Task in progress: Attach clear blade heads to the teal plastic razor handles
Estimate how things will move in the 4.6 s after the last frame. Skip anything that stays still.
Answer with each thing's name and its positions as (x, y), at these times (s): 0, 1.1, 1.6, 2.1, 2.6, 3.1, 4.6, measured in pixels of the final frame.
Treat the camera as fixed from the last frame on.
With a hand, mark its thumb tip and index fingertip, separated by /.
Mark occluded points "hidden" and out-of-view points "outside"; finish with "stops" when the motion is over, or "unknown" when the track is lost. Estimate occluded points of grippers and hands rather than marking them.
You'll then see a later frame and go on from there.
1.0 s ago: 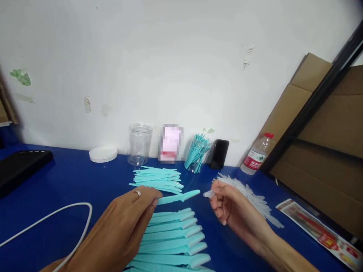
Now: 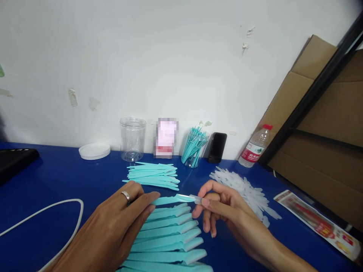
teal plastic razor handle: (167, 200) (173, 231) (164, 244) (164, 251) (160, 257) (157, 254) (157, 254)
clear plastic blade cap: (195, 199) (194, 234) (193, 240) (194, 246) (194, 255) (195, 248) (195, 248)
left hand: (152, 208)/(163, 195) (150, 226)/(163, 235) (129, 191)/(153, 181) (136, 194)/(155, 186) (142, 195)/(154, 192) (139, 192)/(145, 187) (133, 186)/(136, 192)
right hand: (201, 198)/(202, 200) (196, 234)/(202, 239) (201, 243)/(209, 255) (203, 245)/(207, 261) (205, 249)/(205, 266) (230, 198)/(229, 198) (211, 182)/(215, 180)

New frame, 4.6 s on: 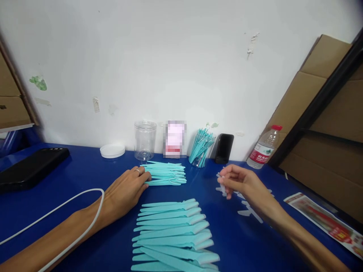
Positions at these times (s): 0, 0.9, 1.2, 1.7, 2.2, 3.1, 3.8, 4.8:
teal plastic razor handle: hidden (173, 171) (179, 176) (184, 184) (187, 191) (186, 198) (182, 180) (185, 199)
teal plastic razor handle: hidden (170, 188) (177, 197) (180, 206) (184, 213) (189, 216) (180, 197) (187, 214)
teal plastic razor handle: hidden (165, 165) (170, 169) (175, 173) (180, 180) (184, 184) (173, 169) (185, 184)
clear plastic blade cap: (220, 178) (216, 177) (217, 180) (214, 176) (212, 184) (208, 191) (216, 178) (206, 194)
left hand: (147, 181)/(149, 186) (155, 175)/(146, 188) (163, 180)/(150, 195) (161, 191)/(153, 203) (163, 195)/(161, 186) (164, 202)/(163, 188) (163, 182)/(153, 199) (164, 201)/(164, 188)
right hand: (217, 178)/(221, 177) (214, 178)/(215, 182) (220, 178)/(222, 180) (218, 175)/(219, 181) (215, 180)/(218, 190) (209, 186)/(213, 194) (218, 175)/(222, 183) (203, 192)/(205, 200)

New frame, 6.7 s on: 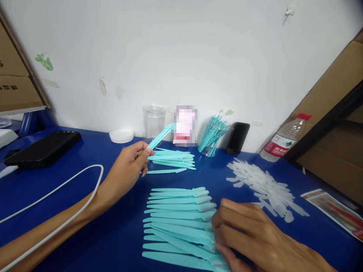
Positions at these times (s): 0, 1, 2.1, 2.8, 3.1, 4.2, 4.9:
teal plastic razor handle: hidden (194, 183) (186, 175) (184, 175) (184, 175) (189, 183) (191, 189)
teal plastic razor handle: (159, 138) (187, 155) (176, 149) (175, 150) (175, 150) (182, 156) (186, 158)
clear plastic blade cap: hidden hidden (229, 177) (229, 172) (225, 174) (221, 186) (218, 194)
left hand: (154, 149)/(153, 156) (175, 168)/(164, 186) (172, 162)/(161, 179) (167, 161)/(160, 177) (169, 161)/(160, 177) (174, 167)/(165, 186) (177, 172)/(167, 193)

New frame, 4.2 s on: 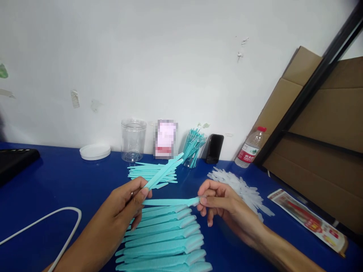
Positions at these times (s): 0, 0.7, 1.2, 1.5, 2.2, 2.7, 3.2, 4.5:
teal plastic razor handle: (169, 202) (170, 208) (171, 211) (170, 213) (169, 218) (162, 264) (164, 255) hidden
teal plastic razor handle: (162, 173) (165, 175) (165, 174) (162, 171) (145, 157) (145, 157) (147, 158) (172, 183)
teal plastic razor handle: hidden (168, 178) (167, 175) (165, 173) (146, 159) (147, 159) (148, 160) (174, 189)
clear plastic blade cap: (200, 200) (197, 209) (194, 217) (196, 223) (199, 224) (195, 260) (195, 256) hidden
left hand: (152, 186)/(143, 207) (155, 192)/(145, 216) (152, 189)/(145, 208) (152, 187)/(148, 205) (139, 171)/(136, 185) (137, 174)/(135, 185) (138, 173)/(135, 186) (156, 197)/(146, 218)
right hand: (199, 201)/(200, 198) (197, 213)/(198, 208) (195, 221)/(193, 219) (197, 229)/(190, 222) (202, 226)/(196, 229) (192, 253)/(198, 264) (192, 251)/(199, 256) (211, 192)/(212, 193)

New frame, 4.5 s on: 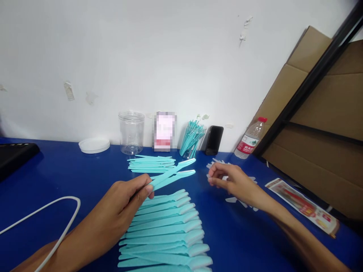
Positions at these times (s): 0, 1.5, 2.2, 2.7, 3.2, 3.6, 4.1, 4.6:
teal plastic razor handle: (170, 173) (181, 188) (171, 172) (168, 171) (178, 184) (179, 186) (181, 202) (180, 200)
teal plastic razor handle: (172, 178) (183, 198) (175, 182) (171, 187) (180, 211) (181, 214) (183, 231) (180, 223)
clear plastic blade cap: (209, 178) (204, 191) (192, 174) (188, 180) (205, 213) (205, 216) (209, 238) (204, 230)
clear plastic blade cap: hidden hidden hidden (213, 172) (210, 171) (208, 174) (201, 192) (201, 193)
left hand: (154, 186)/(146, 205) (158, 207)/(148, 228) (157, 192)/(142, 212) (155, 189)/(146, 204) (158, 203)/(151, 220) (157, 204)/(153, 222) (156, 219)/(159, 224) (159, 211)/(152, 230)
right hand: (210, 181)/(211, 182) (213, 186)/(194, 189) (212, 164)/(203, 172) (218, 175)/(213, 173) (212, 167)/(210, 171) (208, 172)/(207, 175) (201, 193)/(201, 193) (201, 191)/(198, 194)

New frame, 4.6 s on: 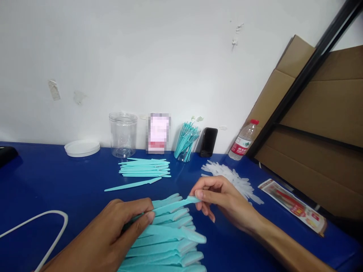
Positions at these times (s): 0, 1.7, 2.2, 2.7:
teal plastic razor handle: (173, 206) hidden hidden (153, 263)
teal plastic razor handle: (173, 232) (124, 161) (131, 157) (138, 162)
clear plastic blade cap: (195, 199) hidden hidden (190, 260)
left hand: (151, 219)/(143, 241) (115, 158)/(127, 172) (122, 163)/(127, 173) (131, 169)/(133, 179)

